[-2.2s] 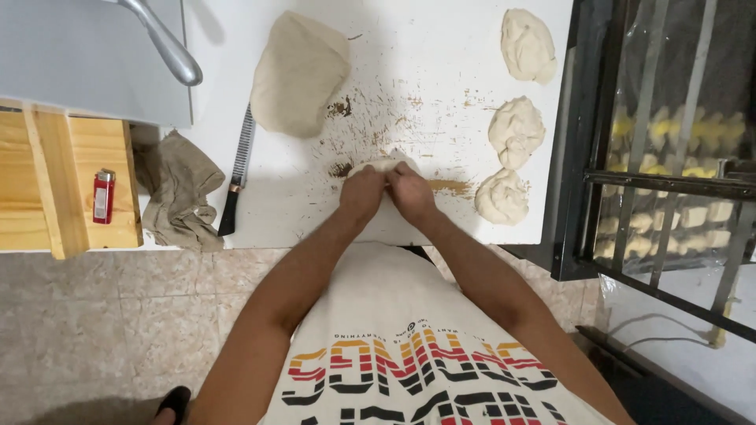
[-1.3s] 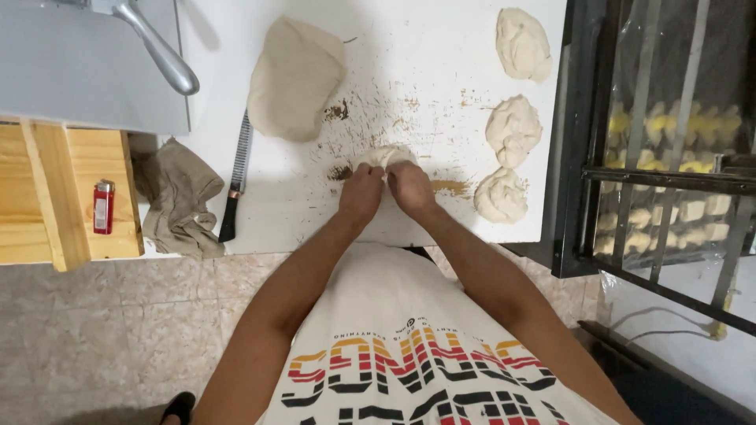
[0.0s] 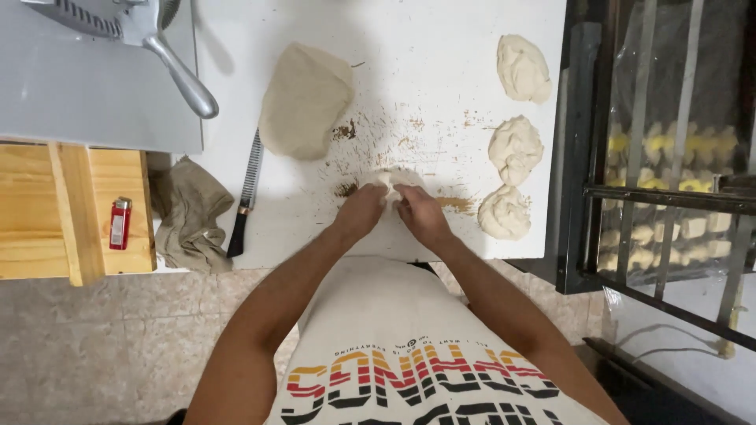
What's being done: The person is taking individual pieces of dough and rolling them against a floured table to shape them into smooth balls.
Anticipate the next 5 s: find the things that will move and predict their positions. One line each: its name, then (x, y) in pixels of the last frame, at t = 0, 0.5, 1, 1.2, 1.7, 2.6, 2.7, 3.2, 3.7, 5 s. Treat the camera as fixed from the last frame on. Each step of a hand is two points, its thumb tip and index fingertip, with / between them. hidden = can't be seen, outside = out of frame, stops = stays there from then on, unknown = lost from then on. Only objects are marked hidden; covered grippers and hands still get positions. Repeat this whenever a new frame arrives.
left hand: (379, 203)/(384, 190) (375, 207)/(378, 189) (390, 203)/(385, 207) (383, 204)/(384, 204) (383, 200)/(386, 194) (382, 197)/(383, 191) (384, 201)/(384, 197) (388, 209)/(384, 181) (384, 193)/(383, 180) (377, 200)/(378, 201)
right hand: (397, 207)/(396, 192) (401, 207)/(410, 188) (395, 203)/(394, 198) (396, 201)/(395, 194) (393, 210)/(388, 200) (403, 199)/(398, 186) (403, 203)/(401, 197) (393, 207)/(395, 176) (397, 195)/(398, 177) (391, 195)/(391, 194)

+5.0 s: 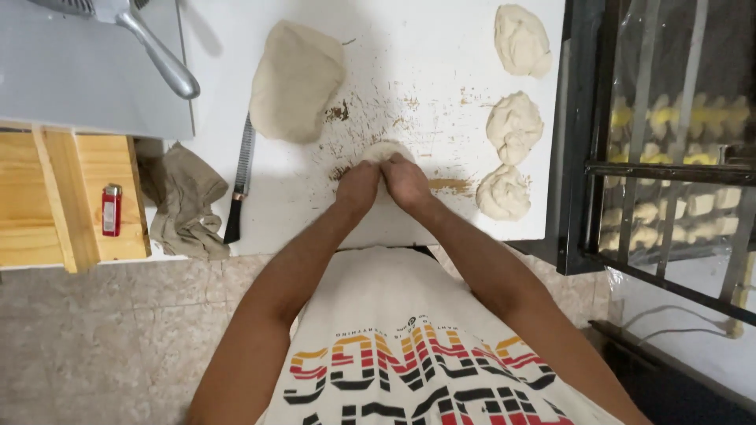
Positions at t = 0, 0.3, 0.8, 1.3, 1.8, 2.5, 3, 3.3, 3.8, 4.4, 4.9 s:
smooth round dough ball: (384, 158) (386, 156) (386, 162) (388, 152) (388, 162) (388, 166) (389, 153) (389, 168) (434, 179) (378, 196) (386, 197)
left hand: (373, 179)/(374, 181) (384, 187)/(383, 177) (379, 195)/(378, 188) (384, 173)/(382, 172) (382, 185)/(382, 181) (381, 185)/(383, 177) (385, 184)/(382, 183) (364, 164)/(357, 155) (415, 190)/(418, 180) (330, 196)/(332, 194) (338, 185)/(352, 196)
right hand: (386, 174)/(387, 173) (387, 197)/(388, 183) (391, 190)/(393, 184) (390, 172)/(389, 166) (392, 187)/(391, 178) (394, 184)/(393, 175) (391, 184)/(389, 166) (428, 171)/(429, 162) (463, 160)/(446, 162) (428, 178)/(429, 167) (426, 162)/(413, 168)

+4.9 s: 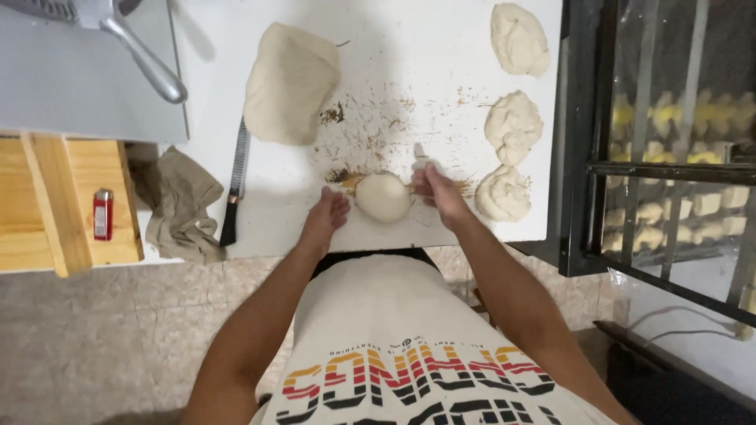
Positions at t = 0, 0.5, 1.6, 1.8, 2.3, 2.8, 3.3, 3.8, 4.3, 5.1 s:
smooth round dough ball: (383, 197) (381, 199) (380, 196) (380, 200) (381, 192) (381, 199) (384, 194) (382, 179) (387, 187) (383, 189)
left hand: (333, 186)/(348, 198) (343, 180)/(363, 195) (344, 181)/(360, 192) (343, 188)/(364, 207) (335, 179)/(356, 191) (347, 170)/(373, 188) (335, 183)/(357, 203) (330, 173)/(356, 188) (352, 170)/(379, 188) (346, 178)/(372, 196)
right hand: (422, 161)/(409, 168) (390, 172)/(387, 178) (411, 179)/(403, 181) (431, 164)/(399, 171) (431, 165)/(409, 171) (412, 158)/(389, 164) (442, 157)/(408, 165) (423, 162)/(394, 168) (428, 158)/(396, 160) (415, 149)/(390, 159)

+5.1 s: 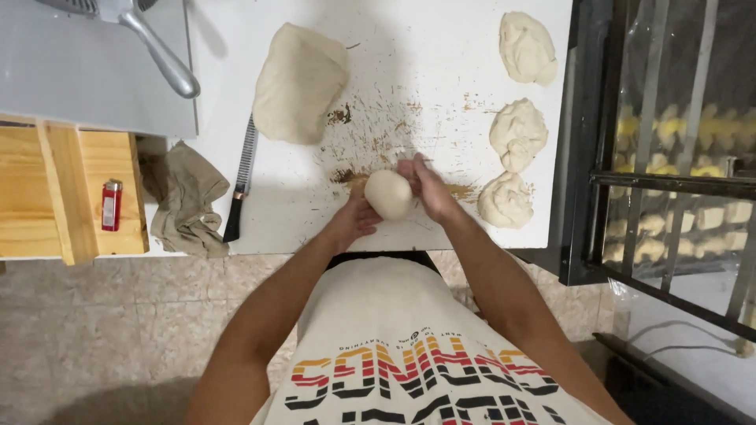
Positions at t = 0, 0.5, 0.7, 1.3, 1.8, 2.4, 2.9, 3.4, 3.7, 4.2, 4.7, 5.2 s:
smooth round dough ball: (387, 194) (387, 199) (384, 200) (384, 187) (388, 186) (388, 196) (425, 193) (424, 32) outside outside outside hidden
folded oval dough piece: (527, 48) (527, 48) (527, 48) (527, 48) (527, 48) (527, 48) (527, 48) (527, 48) (527, 48) (521, 42) (407, 142) (385, 195)
left hand: (351, 181)/(376, 200) (336, 189)/(355, 202) (353, 184)/(375, 201) (338, 164)/(363, 178) (352, 167)/(372, 185) (360, 169)/(379, 193) (404, 191)/(412, 190) (338, 215)/(326, 168) (338, 218)/(326, 167) (340, 217)/(327, 169) (339, 217)/(326, 172) (367, 205)/(353, 203)
right hand: (421, 155)/(395, 164) (440, 165)/(418, 175) (419, 164)/(392, 176) (425, 159)/(392, 169) (438, 149)/(403, 155) (424, 149)/(396, 156) (460, 153)/(421, 160) outside outside (538, 17)/(554, 38) (421, 127)/(417, 118) (406, 180)/(411, 171)

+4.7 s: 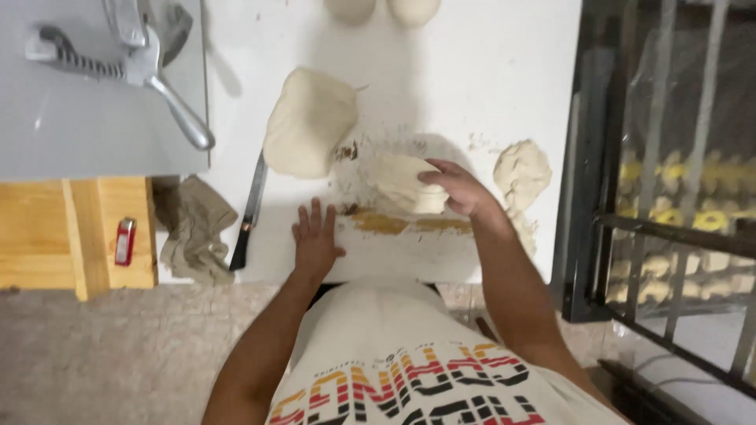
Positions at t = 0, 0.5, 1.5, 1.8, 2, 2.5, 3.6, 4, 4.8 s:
folded oval dough piece: (410, 184) (388, 230) (385, 218) (393, 218) (388, 211) (382, 219) (388, 206) (388, 211) (387, 213)
left hand: (342, 250)/(331, 207) (370, 240)/(357, 236) (385, 245)/(381, 233) (390, 240)/(391, 231) (394, 239)/(392, 227) (388, 247)/(386, 235) (384, 215)/(379, 192) (381, 211)/(377, 203) (382, 224)/(382, 208)
right hand: (424, 173)/(421, 160) (409, 218)/(414, 208) (393, 234)/(392, 225) (422, 212)/(423, 203) (395, 207)/(403, 198) (389, 247)/(387, 233) (397, 219)/(394, 201) (392, 218)/(396, 207) (400, 226)/(392, 206)

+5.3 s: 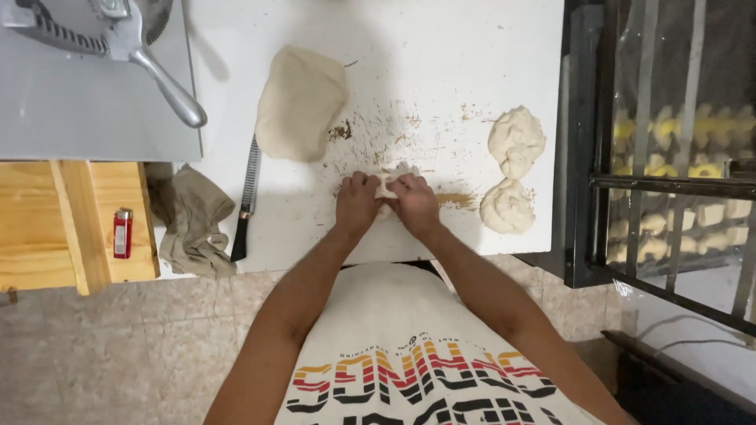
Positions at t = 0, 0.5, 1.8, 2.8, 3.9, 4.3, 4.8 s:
folded oval dough piece: (386, 188) (389, 185) (381, 179) (386, 198) (393, 197) (390, 209) (390, 194)
left hand: (380, 197)/(375, 182) (363, 186)/(356, 180) (380, 211)/(382, 206) (384, 217)/(380, 211) (383, 197)/(378, 195) (362, 228)/(358, 211) (382, 216)/(380, 211)
right hand: (387, 198)/(389, 184) (414, 189)/(420, 182) (390, 208)/(390, 201) (392, 214)/(395, 210) (399, 196)/(394, 187) (417, 229)/(418, 206) (395, 218)/(398, 215)

